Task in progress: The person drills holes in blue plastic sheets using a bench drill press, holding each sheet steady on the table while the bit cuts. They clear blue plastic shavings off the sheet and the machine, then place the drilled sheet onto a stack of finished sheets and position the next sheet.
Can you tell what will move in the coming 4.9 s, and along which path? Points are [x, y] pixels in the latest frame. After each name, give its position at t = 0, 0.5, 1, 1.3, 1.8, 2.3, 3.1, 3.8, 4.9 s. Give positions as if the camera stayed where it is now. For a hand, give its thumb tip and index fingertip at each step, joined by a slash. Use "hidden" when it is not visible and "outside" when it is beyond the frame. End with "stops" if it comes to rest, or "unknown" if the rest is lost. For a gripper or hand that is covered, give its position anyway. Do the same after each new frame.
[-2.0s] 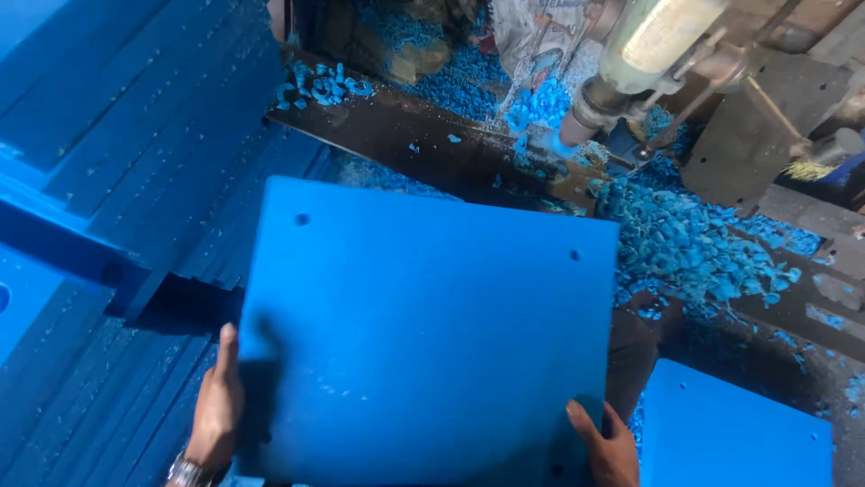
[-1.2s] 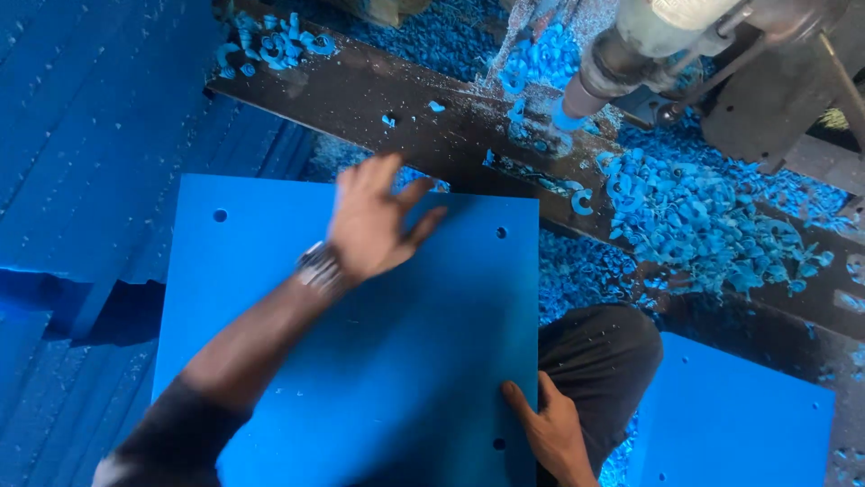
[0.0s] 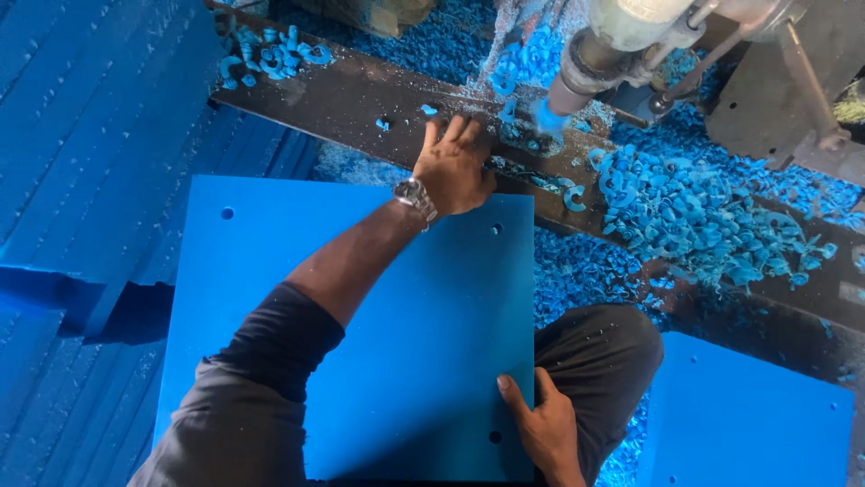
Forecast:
blue plastic sheet with corner holes: [351, 333] [346, 328] [351, 333] [350, 335] [344, 336] [340, 329] [343, 315] [391, 294] [427, 273]
drill press feed handle with metal spokes: [770, 20] [770, 20] [770, 20] [770, 20] [770, 20] [770, 20] [784, 17] [789, 56] [816, 75]
left hand: [492, 175]/[483, 152] [478, 175]/[470, 152] [403, 104]/[398, 84] [446, 108]/[434, 95] [500, 105]/[491, 75] [179, 331]/[148, 332] [211, 381]/[161, 334] [245, 341]/[217, 303] [280, 323]/[251, 285]
right hand: [502, 376]/[512, 378] [499, 375]/[508, 380] [503, 380]/[511, 382] [503, 381]/[512, 380] [504, 384]/[514, 379] [508, 360]/[514, 374] [763, 19]/outside [688, 122]/[674, 152] [697, 134]/[683, 162]

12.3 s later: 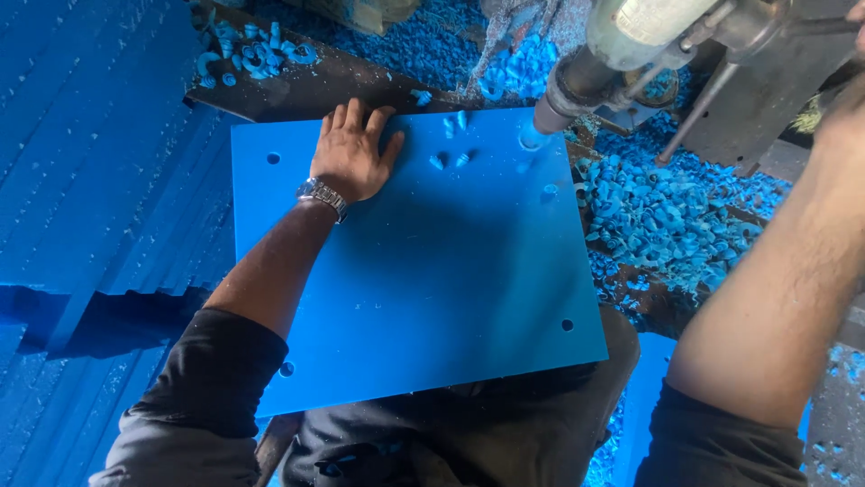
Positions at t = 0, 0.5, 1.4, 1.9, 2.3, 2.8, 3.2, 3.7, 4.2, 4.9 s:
drill press feed handle with metal spokes: hidden hidden [757, 33] [758, 31] [756, 28] [757, 28] [759, 30] [759, 20] [754, 29] [742, 25]

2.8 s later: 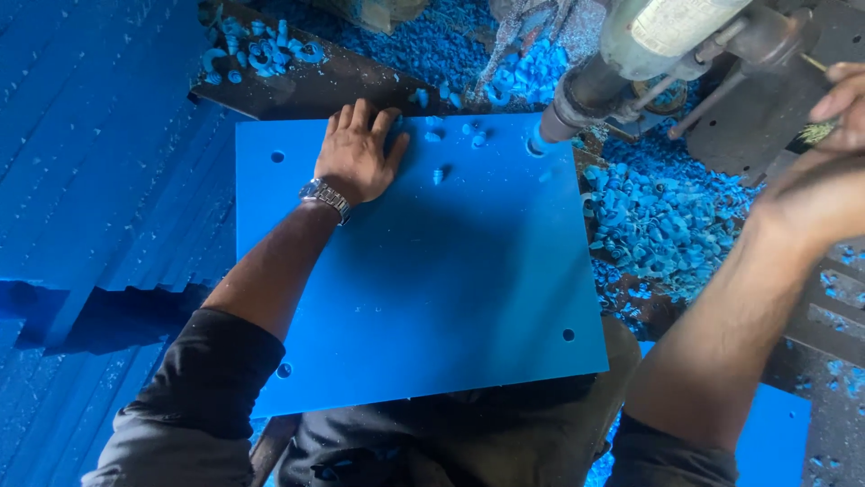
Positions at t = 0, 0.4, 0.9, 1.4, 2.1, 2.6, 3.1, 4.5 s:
blue plastic sheet with corner holes: [415, 257] [414, 257] [417, 257] [414, 259] [412, 259] [414, 259] [404, 266] [387, 294]
drill press feed handle with metal spokes: [773, 43] [775, 46] [776, 36] [773, 45] [762, 42] [766, 37] hidden [727, 88]
left hand: [405, 139]/[393, 107] [405, 138]/[394, 107] [406, 138]/[396, 106] [406, 139]/[395, 106] [405, 141]/[393, 111] [415, 148]/[398, 106] [442, 167]/[417, 112] [460, 218]/[456, 168]
right hand: outside/[826, 133] outside/[835, 154] outside/[824, 150] outside/[827, 169] stops

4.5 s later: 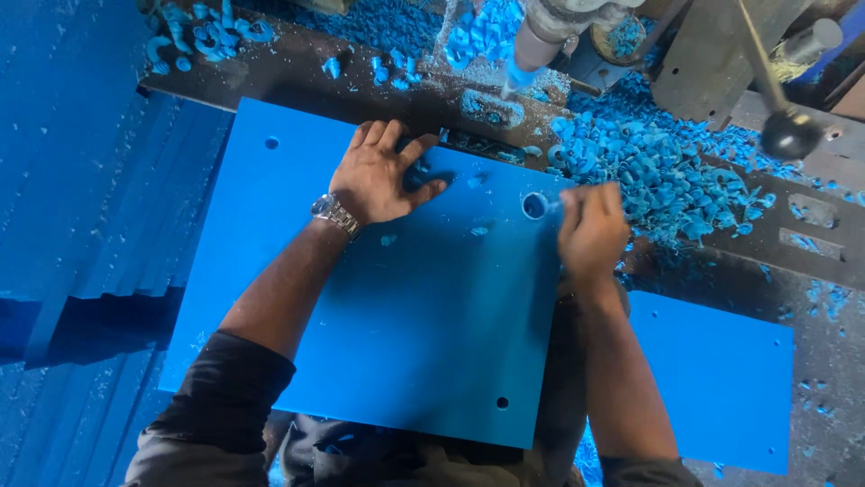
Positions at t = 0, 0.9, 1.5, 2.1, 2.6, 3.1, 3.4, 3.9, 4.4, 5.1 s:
blue plastic sheet with corner holes: [374, 271] [379, 266] [375, 257] [380, 261] [377, 260] [385, 253] [394, 257] [354, 243] [333, 240] [320, 250]
drill press feed handle with metal spokes: [737, 20] [737, 20] [737, 20] [737, 20] [737, 20] [737, 20] [737, 20] [737, 20] [737, 20] [708, 8]
left hand: [442, 187]/[433, 135] [502, 202]/[483, 145] [583, 427]/[592, 393] [430, 415]/[436, 380] [334, 410]/[334, 358] [355, 408]/[365, 352] [356, 402]/[364, 346] [256, 360]/[215, 308] [250, 327]/[160, 292] [253, 335]/[145, 298]
right hand: [560, 192]/[564, 196] [643, 238]/[653, 230] [547, 204]/[558, 188] [569, 218]/[580, 224] [580, 179]/[588, 182] [558, 188]/[569, 188] [578, 208]/[586, 217] [515, 249]/[513, 247] [644, 191]/[648, 191] [643, 46]/[634, 77]

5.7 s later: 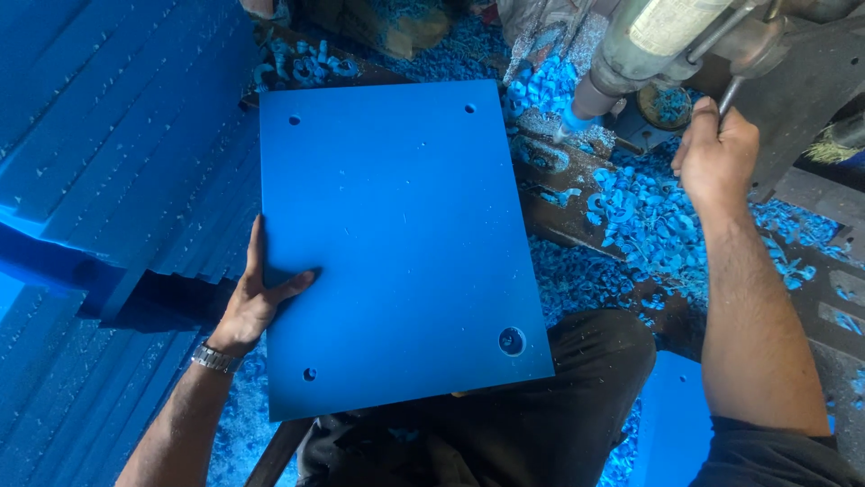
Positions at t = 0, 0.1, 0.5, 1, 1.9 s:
blue plastic sheet with corner holes: [399, 243] [399, 247] [425, 268] [448, 247] [456, 255]
drill press feed handle with metal spokes: [754, 54] [753, 50] [752, 47] [747, 49] [768, 41]
left hand: [308, 282]/[256, 219] [309, 290]/[256, 224] [333, 285]/[288, 227] [364, 257]/[324, 198] [365, 266]/[325, 214]
right hand: [703, 97]/[688, 134] [702, 96]/[686, 132] [702, 95]/[687, 128] [697, 97]/[684, 134] [694, 103]/[703, 118]

